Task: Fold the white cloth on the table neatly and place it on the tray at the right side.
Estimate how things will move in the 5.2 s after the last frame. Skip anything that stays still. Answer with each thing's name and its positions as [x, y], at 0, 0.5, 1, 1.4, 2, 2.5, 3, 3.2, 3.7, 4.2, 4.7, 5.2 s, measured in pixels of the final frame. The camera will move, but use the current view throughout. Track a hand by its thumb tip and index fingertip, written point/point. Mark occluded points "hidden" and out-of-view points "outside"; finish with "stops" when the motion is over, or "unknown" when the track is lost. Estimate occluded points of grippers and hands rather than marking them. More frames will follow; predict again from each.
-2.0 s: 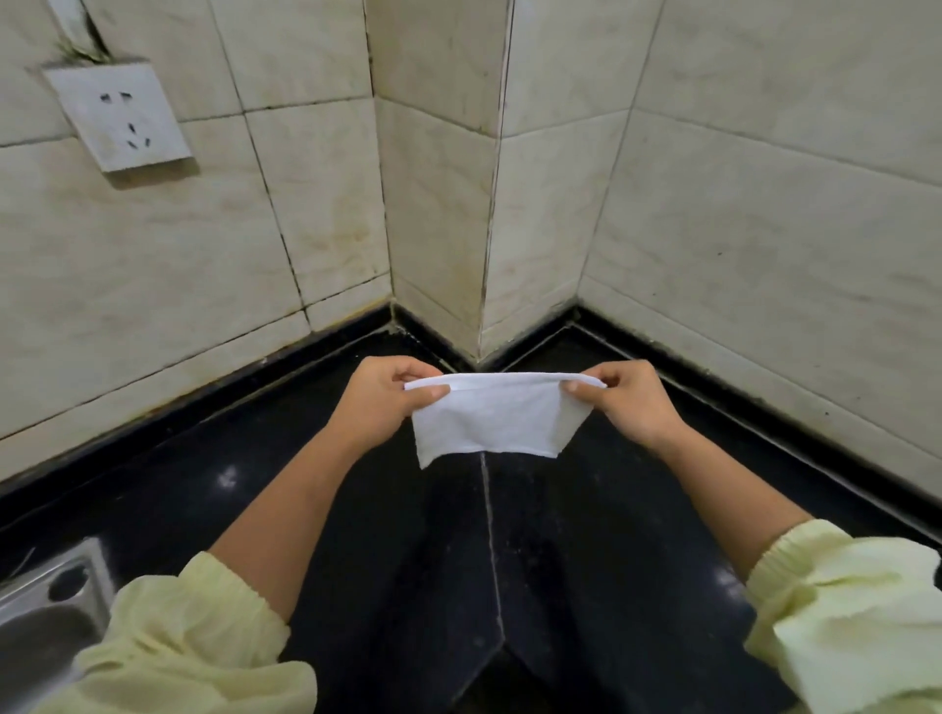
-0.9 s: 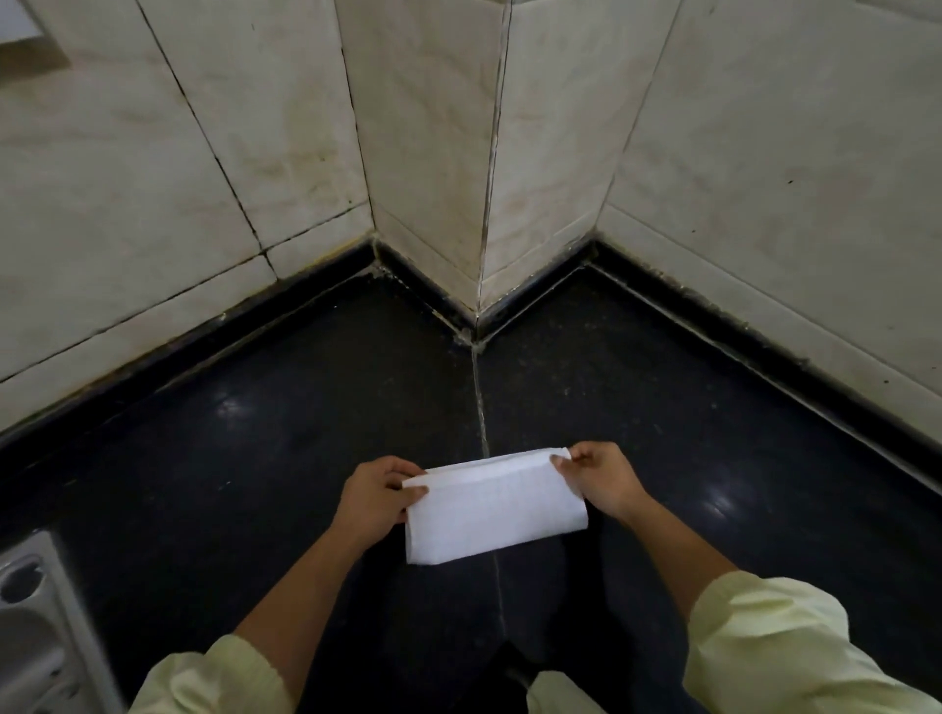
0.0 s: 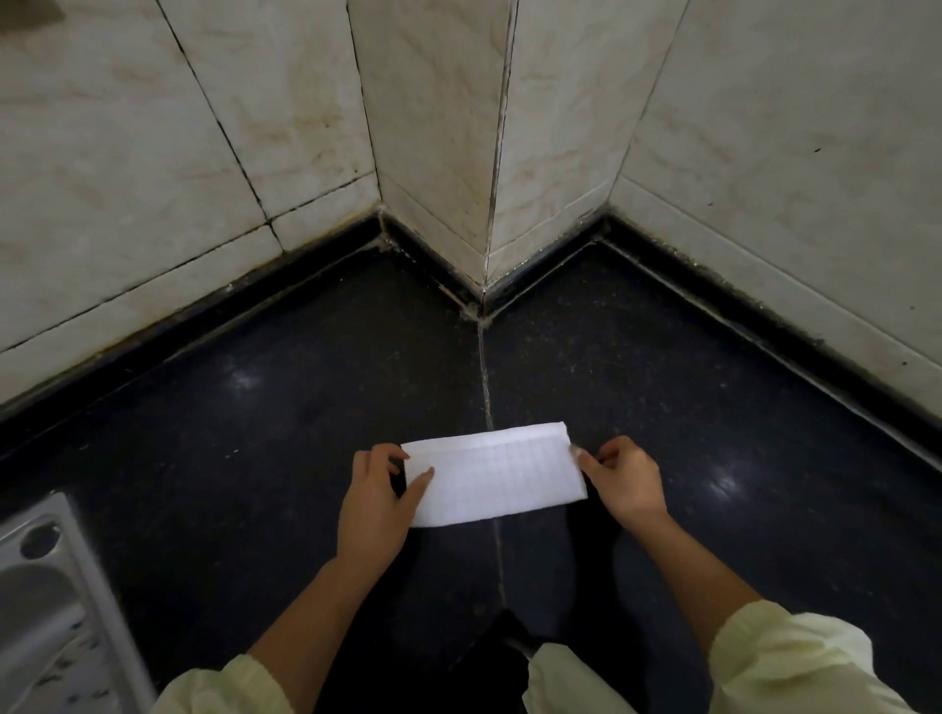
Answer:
white cloth: [493, 474] [491, 480] [485, 481] [452, 487] [438, 457] [440, 483] [436, 483] [432, 472] [513, 467] [809, 676] outside hidden
left hand: [427, 469]/[406, 456] [434, 504]/[413, 492] [433, 506]/[413, 491] [412, 503]/[412, 487] [402, 503]/[406, 489] [418, 490]/[398, 478] [412, 505]/[398, 477] [413, 489]/[403, 482] [483, 467]/[492, 460] [756, 638]/[764, 614] outside unknown
right hand: [573, 448]/[598, 460] [569, 490]/[595, 507] [557, 468]/[575, 470] [485, 471]/[492, 467] [418, 489]/[420, 489] [480, 469]/[499, 473] [458, 481]/[465, 473] [449, 466]/[453, 455] [539, 467]/[529, 449] [831, 707]/[828, 667] outside unknown

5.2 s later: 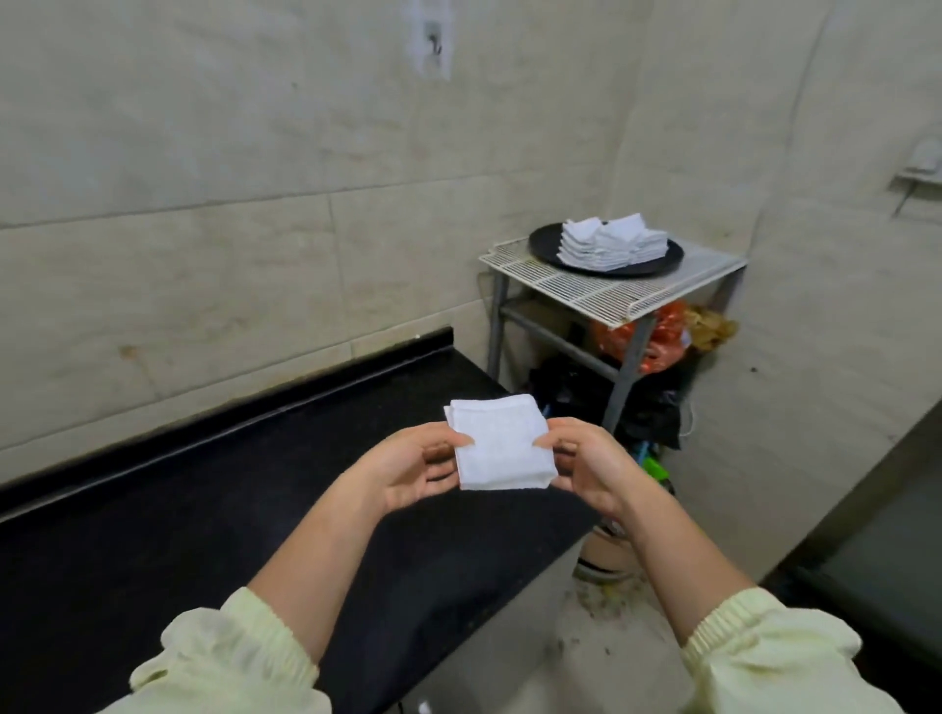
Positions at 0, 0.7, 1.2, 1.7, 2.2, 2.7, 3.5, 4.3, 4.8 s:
white cloth: [502, 442] [621, 250] [637, 193] [609, 214] [610, 213] [612, 212] hidden hidden hidden
left hand: [469, 444]/[475, 428] [595, 257]/[594, 248] [616, 201]/[615, 195] [592, 225]/[592, 221] [587, 227]/[586, 222] [527, 228]/[518, 229] [167, 622]/[135, 631] unknown
right hand: [535, 445]/[532, 428] [640, 260]/[635, 249] [648, 200]/[648, 195] [622, 224]/[620, 222] [626, 221]/[630, 216] [556, 221]/[551, 222] [247, 541]/[220, 508] unknown

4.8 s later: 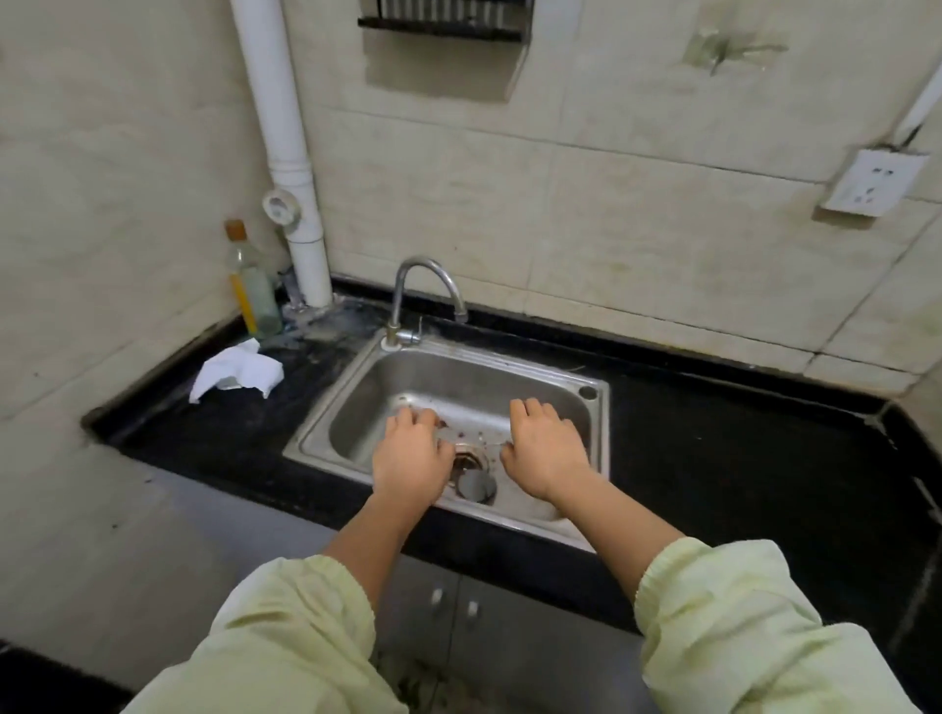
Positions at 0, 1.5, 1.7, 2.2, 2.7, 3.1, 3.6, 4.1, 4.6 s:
white cloth: [237, 371] [230, 347] [253, 327] [403, 334] [761, 526] outside outside outside outside
left hand: [443, 435]/[435, 419] [200, 358]/[201, 359] [211, 304]/[214, 313] [379, 302]/[374, 309] [705, 439]/[705, 441] outside outside outside outside
right hand: [504, 437]/[512, 408] [274, 352]/[277, 355] [292, 311]/[297, 316] [459, 314]/[471, 315] [853, 524]/[848, 538] outside outside outside outside

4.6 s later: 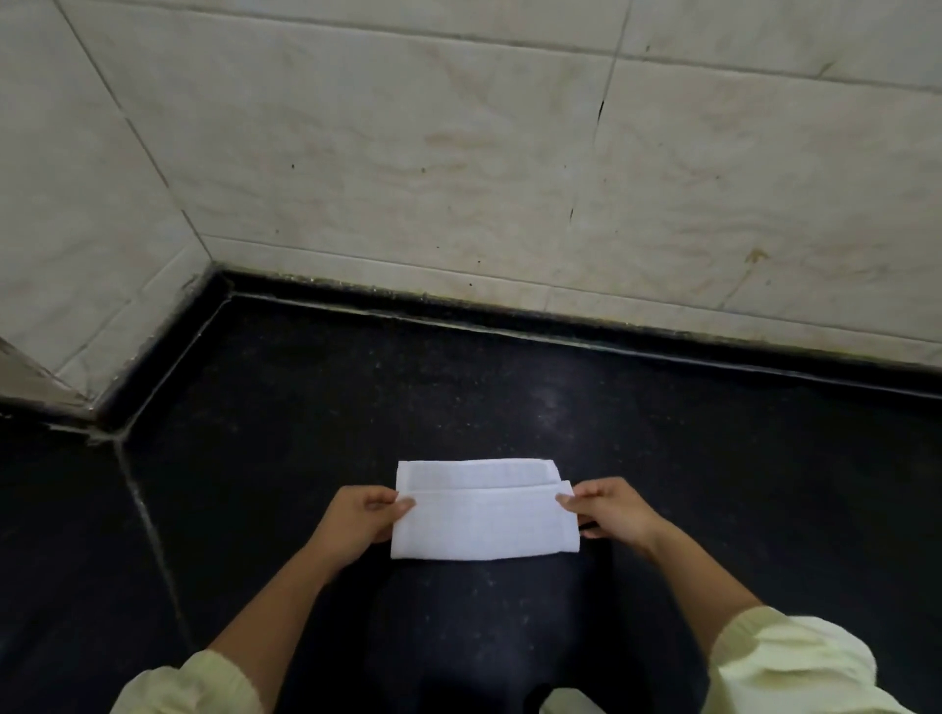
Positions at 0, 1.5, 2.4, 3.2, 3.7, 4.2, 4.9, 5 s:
white cloth: [483, 511] [476, 497] [423, 496] [434, 498] [428, 490] [515, 491] outside outside
left hand: [413, 501]/[416, 505] [410, 519]/[389, 500] [398, 512]/[391, 502] [404, 507]/[390, 498] [402, 495]/[399, 494] [491, 494]/[504, 486] outside outside
right hand: [560, 499]/[560, 513] [542, 501]/[560, 505] [424, 496]/[427, 502] [487, 488]/[489, 492] [444, 476]/[448, 470] [546, 487]/[541, 471] outside outside

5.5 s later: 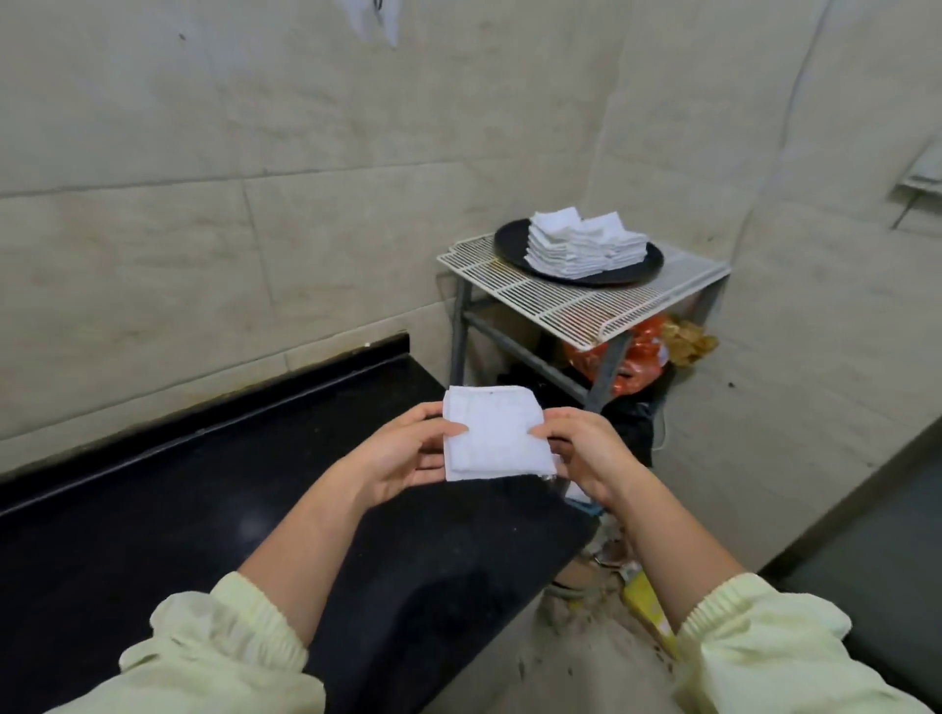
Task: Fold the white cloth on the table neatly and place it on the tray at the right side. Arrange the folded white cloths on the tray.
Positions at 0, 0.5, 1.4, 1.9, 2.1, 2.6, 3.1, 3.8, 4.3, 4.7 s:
white cloth: [555, 221] [555, 221] [555, 221] [555, 221] [555, 221] [555, 221] [570, 224] [578, 222] stops
white cloth: [496, 433] [602, 238] [675, 175] [665, 191] stops
left hand: [464, 429]/[465, 411] [557, 256]/[556, 248] [616, 205]/[612, 205] [607, 231]/[598, 223] [595, 218]/[588, 211] [607, 208]/[600, 201] [555, 205]/[520, 234] [553, 213]/[532, 191] [567, 232]/[550, 213] [569, 235]/[553, 213]
right hand: [530, 434]/[528, 420] [608, 274]/[606, 266] [639, 206]/[639, 200] [633, 224]/[633, 220] [634, 222]/[632, 224] [638, 216]/[635, 220] [574, 197]/[579, 216] [574, 192]/[567, 195] [604, 234]/[613, 238] [616, 237]/[612, 243]

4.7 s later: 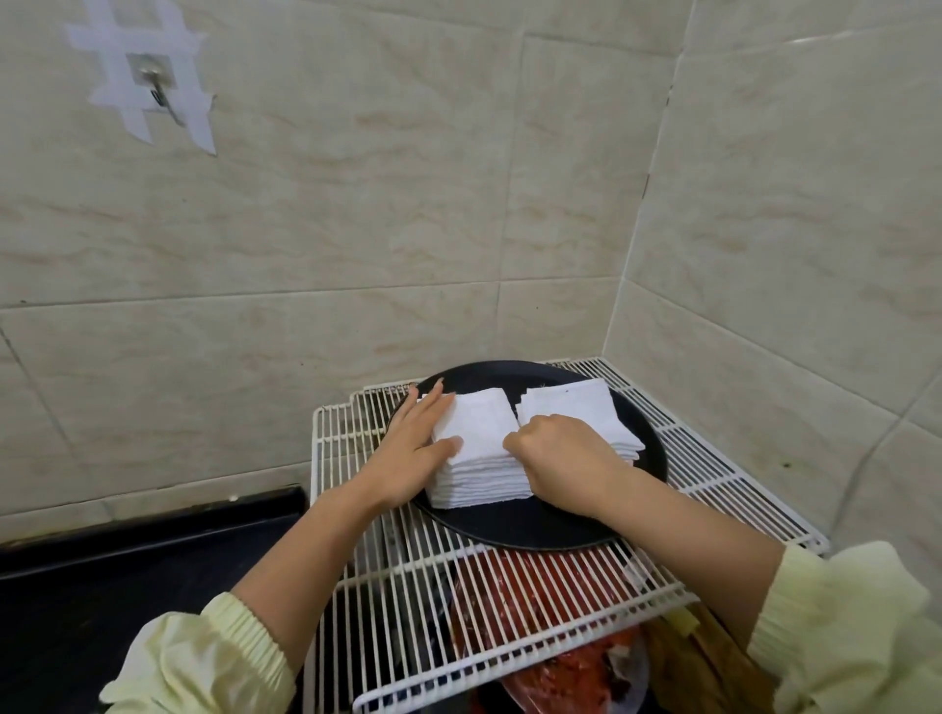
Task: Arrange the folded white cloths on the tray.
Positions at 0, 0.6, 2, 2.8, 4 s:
left hand: [458, 432]/[452, 385] [459, 439]/[433, 388] [579, 375]/[550, 388] [571, 441]/[546, 389] [420, 376]/[439, 406]
right hand: [540, 451]/[531, 461] [487, 438]/[470, 388] [622, 394]/[592, 402] [581, 415]/[575, 387] [490, 388]/[478, 376]

